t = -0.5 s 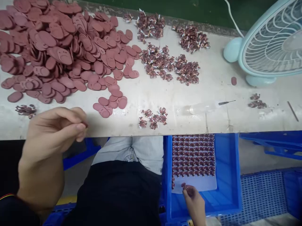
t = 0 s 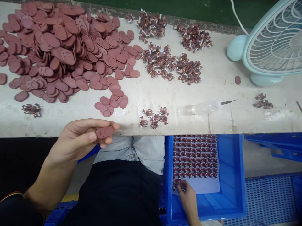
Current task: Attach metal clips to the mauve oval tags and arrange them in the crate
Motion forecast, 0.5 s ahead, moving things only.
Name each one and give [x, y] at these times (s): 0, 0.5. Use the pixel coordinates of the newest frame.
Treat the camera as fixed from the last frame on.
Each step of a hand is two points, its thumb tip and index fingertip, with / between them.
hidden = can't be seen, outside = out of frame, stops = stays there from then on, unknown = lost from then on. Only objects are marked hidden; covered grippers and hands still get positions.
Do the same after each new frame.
mauve oval tag: [105, 132] [123, 143]
left hand: [106, 130]/[109, 125] [121, 144]/[129, 138]
right hand: [176, 180]/[178, 182] [198, 172]/[196, 174]

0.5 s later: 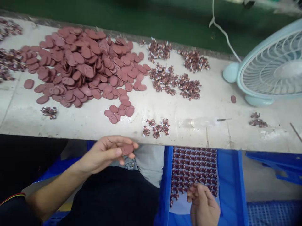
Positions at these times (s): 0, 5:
mauve oval tag: [126, 149] [145, 155]
left hand: [126, 150]/[133, 145] [143, 160]/[146, 159]

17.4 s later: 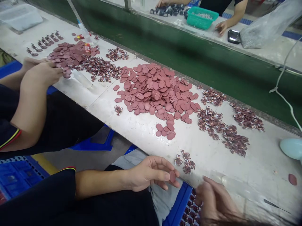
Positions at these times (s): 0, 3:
mauve oval tag: [173, 177] outside
left hand: [173, 178]/[175, 172] [163, 125]/[160, 117]
right hand: [203, 179]/[200, 176] outside

